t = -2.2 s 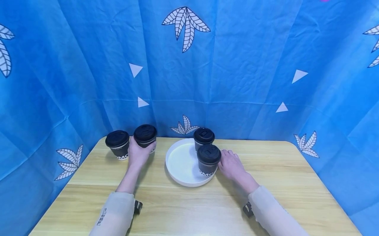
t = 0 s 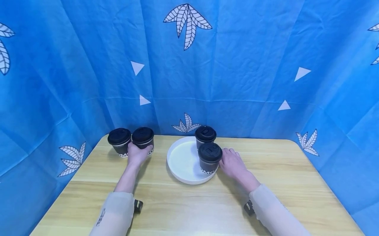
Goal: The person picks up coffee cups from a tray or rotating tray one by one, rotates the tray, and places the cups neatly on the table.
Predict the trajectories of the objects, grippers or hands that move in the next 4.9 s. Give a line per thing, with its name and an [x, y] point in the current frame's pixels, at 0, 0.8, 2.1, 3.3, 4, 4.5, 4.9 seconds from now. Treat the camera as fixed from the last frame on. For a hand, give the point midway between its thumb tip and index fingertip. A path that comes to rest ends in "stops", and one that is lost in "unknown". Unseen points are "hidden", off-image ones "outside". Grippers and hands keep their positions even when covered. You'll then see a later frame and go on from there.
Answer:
black lidded coffee cup: [210, 159] [210, 159] [210, 159] [207, 161] [205, 162] [202, 163] [199, 163]
black lidded coffee cup: [205, 138] [205, 138] [205, 138] [208, 139] [210, 141] [211, 143] [212, 146]
left hand: [141, 144] [136, 139] [164, 155] [165, 154] [166, 150] [166, 157] [165, 156]

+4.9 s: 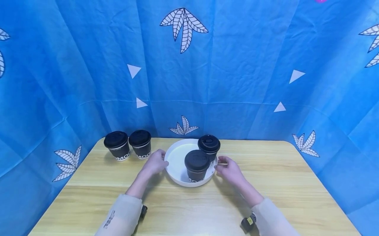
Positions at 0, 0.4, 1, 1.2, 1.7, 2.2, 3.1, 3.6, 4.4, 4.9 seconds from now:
black lidded coffee cup: [197, 166] [194, 166] [191, 166] [189, 166] [185, 165] [184, 165] [179, 163] [178, 163] [176, 161] [175, 160]
black lidded coffee cup: [209, 148] [209, 151] [209, 154] [209, 155] [208, 158] [207, 160] [205, 162] [204, 163] [201, 164] [199, 165]

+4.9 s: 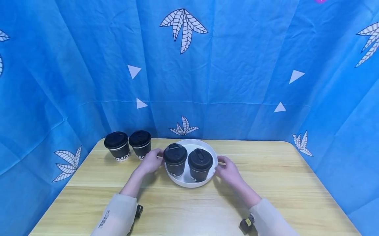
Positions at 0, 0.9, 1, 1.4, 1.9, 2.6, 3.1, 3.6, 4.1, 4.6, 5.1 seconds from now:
black lidded coffee cup: [175, 160] [174, 157] [173, 157] [173, 157] [173, 157] [173, 157] [174, 157] [174, 157] [174, 157] [172, 154] [168, 151]
left hand: [161, 158] [160, 159] [160, 159] [160, 157] [159, 153] [158, 148] [167, 151] [169, 156] [169, 156] [168, 153] [163, 150]

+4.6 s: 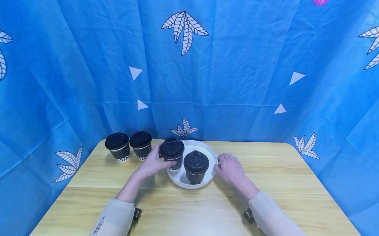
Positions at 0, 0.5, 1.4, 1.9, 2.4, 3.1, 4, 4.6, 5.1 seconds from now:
black lidded coffee cup: [172, 155] [168, 152] [155, 154] [145, 157] [134, 160] [117, 164] [104, 166] stops
left hand: [168, 154] [164, 151] [149, 152] [140, 155] [130, 158] [111, 164] [98, 166] [98, 166] [92, 162]

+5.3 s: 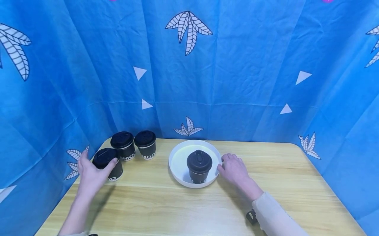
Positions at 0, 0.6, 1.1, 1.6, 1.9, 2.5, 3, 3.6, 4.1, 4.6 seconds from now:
black lidded coffee cup: [199, 167] [199, 167] [199, 167] [199, 167] [199, 167] [198, 166] [197, 167] [194, 166] [192, 167] [190, 166]
left hand: [96, 155] [116, 147] [137, 146] [154, 151] [160, 154] [166, 162] [167, 160] [167, 158] [167, 158] [167, 161]

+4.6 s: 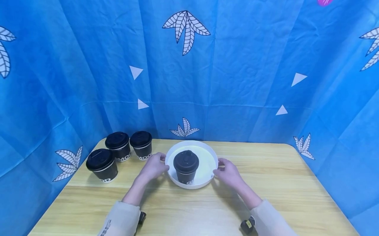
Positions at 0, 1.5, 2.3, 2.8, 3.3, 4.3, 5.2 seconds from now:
black lidded coffee cup: [186, 167] [179, 165] [177, 162] stops
left hand: [163, 162] [163, 160] [162, 158] [162, 160] [162, 160] [160, 155] [165, 150]

